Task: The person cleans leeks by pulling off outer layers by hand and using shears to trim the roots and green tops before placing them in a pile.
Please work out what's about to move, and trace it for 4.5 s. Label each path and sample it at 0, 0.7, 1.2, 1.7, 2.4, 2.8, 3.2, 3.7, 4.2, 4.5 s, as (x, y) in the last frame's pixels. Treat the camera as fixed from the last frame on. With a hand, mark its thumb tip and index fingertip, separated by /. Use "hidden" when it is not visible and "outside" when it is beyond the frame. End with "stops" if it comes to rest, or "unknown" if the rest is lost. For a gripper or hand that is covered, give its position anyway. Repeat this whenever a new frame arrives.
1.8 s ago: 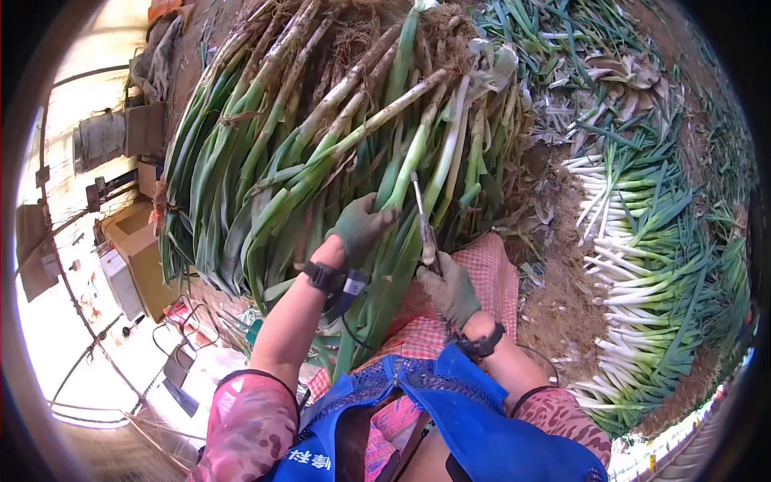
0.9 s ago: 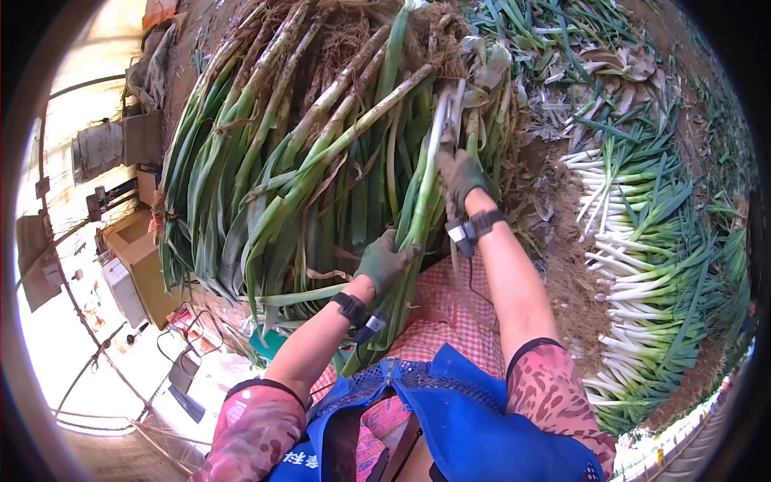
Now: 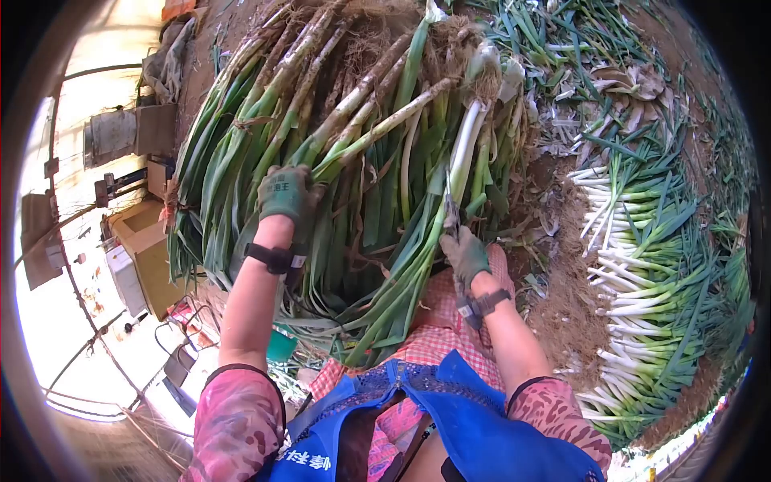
metal shears: (451, 211) (433, 228) (437, 184) (441, 201) (454, 194) (436, 215) (415, 232) (418, 142) (441, 154) (454, 173)
leek: (448, 199) (448, 199) (448, 199) (448, 199) (462, 188) (461, 195) (461, 195) hidden hidden hidden
leek: (337, 160) (400, 175) (414, 190) (421, 189) (454, 201) hidden hidden hidden hidden hidden
pair of leeks: (322, 142) (322, 142) (322, 142) (322, 142) (322, 142) (354, 167) (393, 173) (396, 187) (408, 198) (418, 198)
left hand: (319, 188)/(305, 173) (401, 204)/(387, 198) (415, 225)/(397, 218) (398, 211)/(395, 221) (423, 258)/(413, 242) (353, 197)/(339, 198) (386, 194)/(383, 195) (403, 207)/(394, 217) (414, 226)/(410, 221) (421, 229)/(414, 222)
right hand: (444, 235)/(454, 239) (427, 262)/(427, 259) (427, 201)/(431, 211) (430, 223)/(434, 229) (446, 219)/(458, 218) (431, 245)/(428, 245) (409, 272)/(409, 269) (409, 162)/(424, 170) (431, 173)/(440, 184) (439, 193)/(448, 203)

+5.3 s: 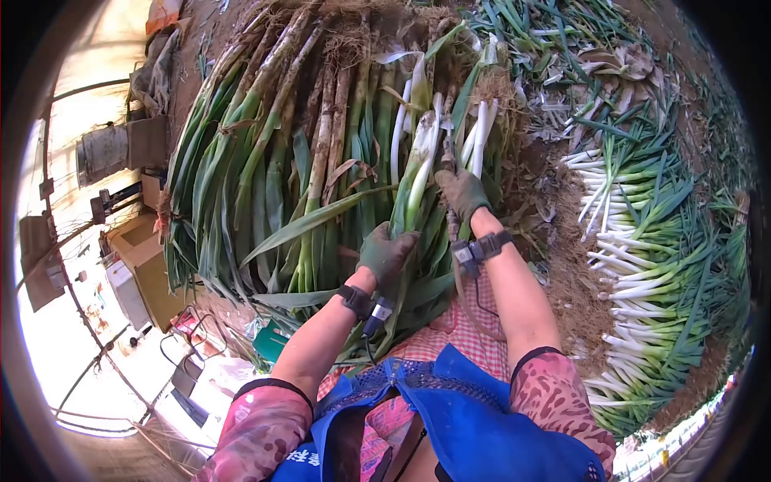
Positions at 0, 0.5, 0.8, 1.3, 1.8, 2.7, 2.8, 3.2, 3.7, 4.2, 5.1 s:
metal shears: (448, 157) (456, 214) (436, 239) (427, 250) (455, 174) (459, 192) (464, 169) (444, 158) (446, 194) (471, 165) (419, 194)
pair of leeks: (411, 202) (450, 203) (450, 203) (450, 203) hidden hidden hidden hidden hidden hidden hidden
leek: hidden (419, 191) (415, 192) (414, 195) (424, 209) (435, 221) (441, 220) (444, 220) (465, 191) hidden hidden
thin leek: (395, 163) (395, 163) (395, 163) (395, 163) (395, 163) (395, 163) (395, 163) (395, 163) (417, 168) (461, 185) (447, 197)
leek: (313, 199) (313, 199) (313, 199) (313, 199) (313, 199) (313, 199) (313, 199) (313, 199) (313, 199) (313, 199) (356, 164)
left hand: (413, 237)/(406, 231) (414, 232)/(398, 212) (407, 234)/(401, 227) (408, 228)/(399, 230) (419, 248)/(418, 251) (435, 267)/(430, 259) (439, 268)/(433, 259) (446, 271)/(436, 261) (422, 203)/(410, 198) (432, 226)/(426, 214) (368, 168)/(356, 169)
right hand: (437, 176)/(446, 182) (447, 235)/(457, 240) (433, 267)/(440, 267) (425, 280)/(432, 284) (445, 188)/(448, 201) (450, 209)/(461, 217) (454, 187)/(467, 194) (440, 180)/(456, 184) (440, 215)/(453, 215) (457, 178)/(467, 187) (417, 227)/(413, 229)

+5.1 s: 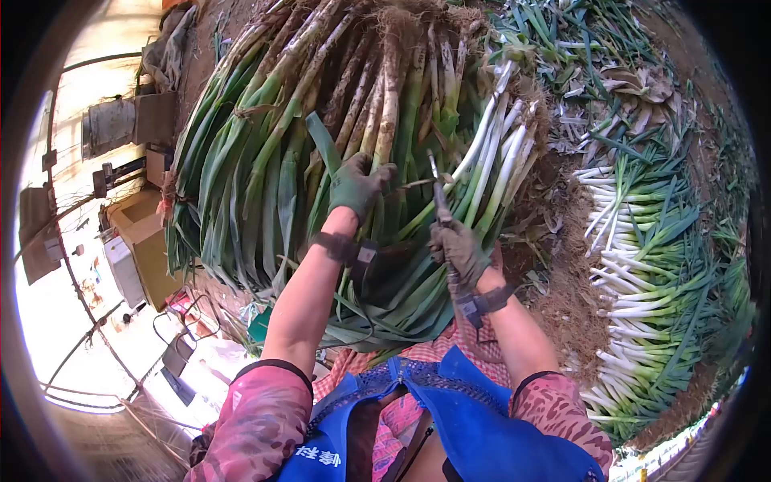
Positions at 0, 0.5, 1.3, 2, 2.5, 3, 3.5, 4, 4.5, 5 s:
metal shears: (440, 199) (445, 241) (444, 242) (425, 244) (443, 158) (438, 162) (451, 152) (498, 178) (453, 213) (460, 217)
leek: (379, 163) (356, 143) (344, 139) (406, 165) (420, 180) (419, 191) (425, 200) (457, 205) (482, 212) (482, 212)
leek: hidden hidden hidden (360, 162) (360, 162) (360, 162) (360, 162) (360, 162) (367, 173) (380, 161)
left hand: (392, 169)/(377, 167) (371, 173)/(354, 168) (364, 167)/(358, 159) (392, 181)/(398, 203) (406, 205)/(413, 228) (421, 243)/(417, 233) (424, 251)/(417, 242) (444, 246)/(428, 215) (372, 212)/(347, 181) (388, 179)/(361, 159)
right hand: (435, 233)/(430, 234) (444, 273)/(445, 273) (441, 271)/(443, 272) (425, 285)/(427, 281) (431, 180)/(442, 184) (430, 182)/(445, 186) (440, 176)/(458, 180) (488, 195)/(501, 196) (447, 237)/(460, 235) (452, 237)/(456, 242)

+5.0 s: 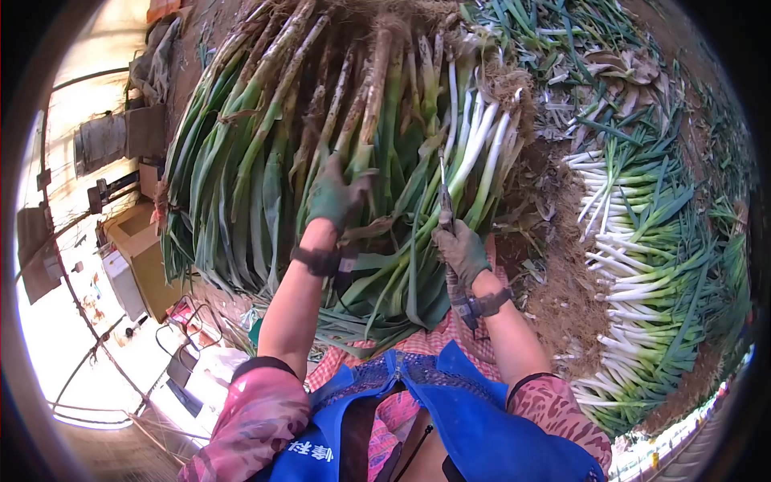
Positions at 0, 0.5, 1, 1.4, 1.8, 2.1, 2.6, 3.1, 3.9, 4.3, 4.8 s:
metal shears: (445, 207) (416, 245) (425, 252) (424, 221) (421, 182) (421, 130) (435, 132) (450, 192) (424, 227) (443, 183) (431, 232)
leek: (360, 157) (390, 185) (402, 182) (401, 179) (393, 180) (392, 178) (393, 178) (432, 159) stops
leek: hidden (340, 162) (340, 162) (340, 162) (340, 162) (340, 162) (340, 162) (364, 178) (403, 183) (421, 188) (416, 193)
left hand: (369, 174)/(343, 157) (383, 225)/(367, 209) (394, 218)/(381, 210) (414, 209)/(388, 195) (392, 218)/(387, 203) (399, 219)/(394, 205) (399, 218)/(398, 204) (366, 194)/(348, 167) (388, 206)/(390, 213) (407, 222)/(403, 224) (410, 225)/(405, 219)
right hand: (438, 228)/(443, 233) (422, 276)/(430, 278) (424, 284)/(433, 279) (425, 250)/(436, 245) (419, 205)/(429, 209) (412, 152)/(427, 152) (427, 155)/(439, 157) (442, 209)/(451, 224) (417, 262)/(425, 260) (436, 202)/(445, 209) (431, 260)/(444, 259)

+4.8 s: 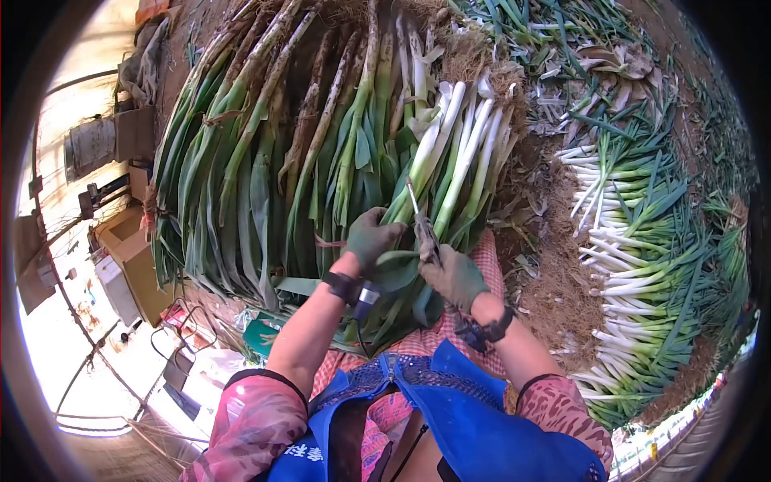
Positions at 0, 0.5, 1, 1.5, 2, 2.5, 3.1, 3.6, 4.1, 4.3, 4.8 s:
metal shears: (423, 231) (416, 259) (459, 214) (460, 182) (443, 210) (429, 206) (410, 239) (417, 188) (406, 150) (418, 133) (433, 167)
leek: (430, 163) (430, 163) (439, 186) hidden hidden hidden hidden hidden hidden hidden hidden
leek: (407, 193) (402, 207) (414, 198) (456, 171) (452, 181) (452, 181) (452, 181) (452, 181) hidden hidden hidden
leek: (357, 114) (357, 114) (357, 114) (357, 114) (356, 115) (390, 131) (391, 182) (392, 189) (394, 200) (396, 206) (460, 159)
left hand: (402, 225)/(396, 219) (373, 196)/(381, 207) (413, 233)/(396, 213) (444, 215)/(435, 199) (353, 150)/(334, 134) (394, 180)/(373, 163) (406, 225)/(392, 206) (401, 239)/(395, 230) (403, 247)/(394, 238) (407, 249)/(394, 240) (429, 216)/(414, 200)
right hand: (423, 261)/(436, 258) (419, 292)/(431, 287) (450, 235)/(463, 238) (450, 199)/(466, 203) (436, 237)/(447, 237) (426, 244)/(432, 240) (412, 269)/(422, 271) (411, 209)/(427, 211) (405, 169)/(424, 169) (411, 153)/(431, 157) (428, 189)/(446, 189)

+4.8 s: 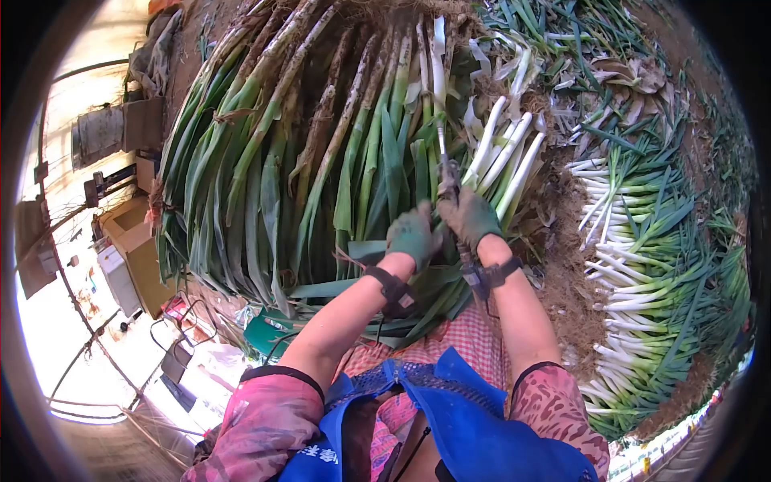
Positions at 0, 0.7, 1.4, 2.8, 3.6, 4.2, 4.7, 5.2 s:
metal shears: (447, 177) (456, 206) (472, 195) (447, 166) (447, 169) (444, 166) (425, 97) (490, 138)
leek: (438, 114) (448, 125) (450, 136) (450, 128) (453, 131) (453, 131) (453, 131) (480, 149)
thin leek: hidden (429, 108) (429, 108) (429, 108) (436, 124) (429, 134) (430, 147) (473, 153)
left hand: (441, 226)/(426, 209) (444, 183)/(435, 176) (445, 176)/(442, 168) (449, 184)/(441, 169) (446, 177)/(446, 167) (440, 177)/(442, 171) (439, 181)/(435, 173) (461, 201)/(460, 173)
right hand: (442, 199)/(458, 200) (455, 241)/(464, 233) (472, 217)/(480, 217) (448, 185)/(464, 193) (444, 200)/(462, 204) (441, 189)/(458, 192) (427, 118)/(445, 118) (480, 157)/(496, 159)

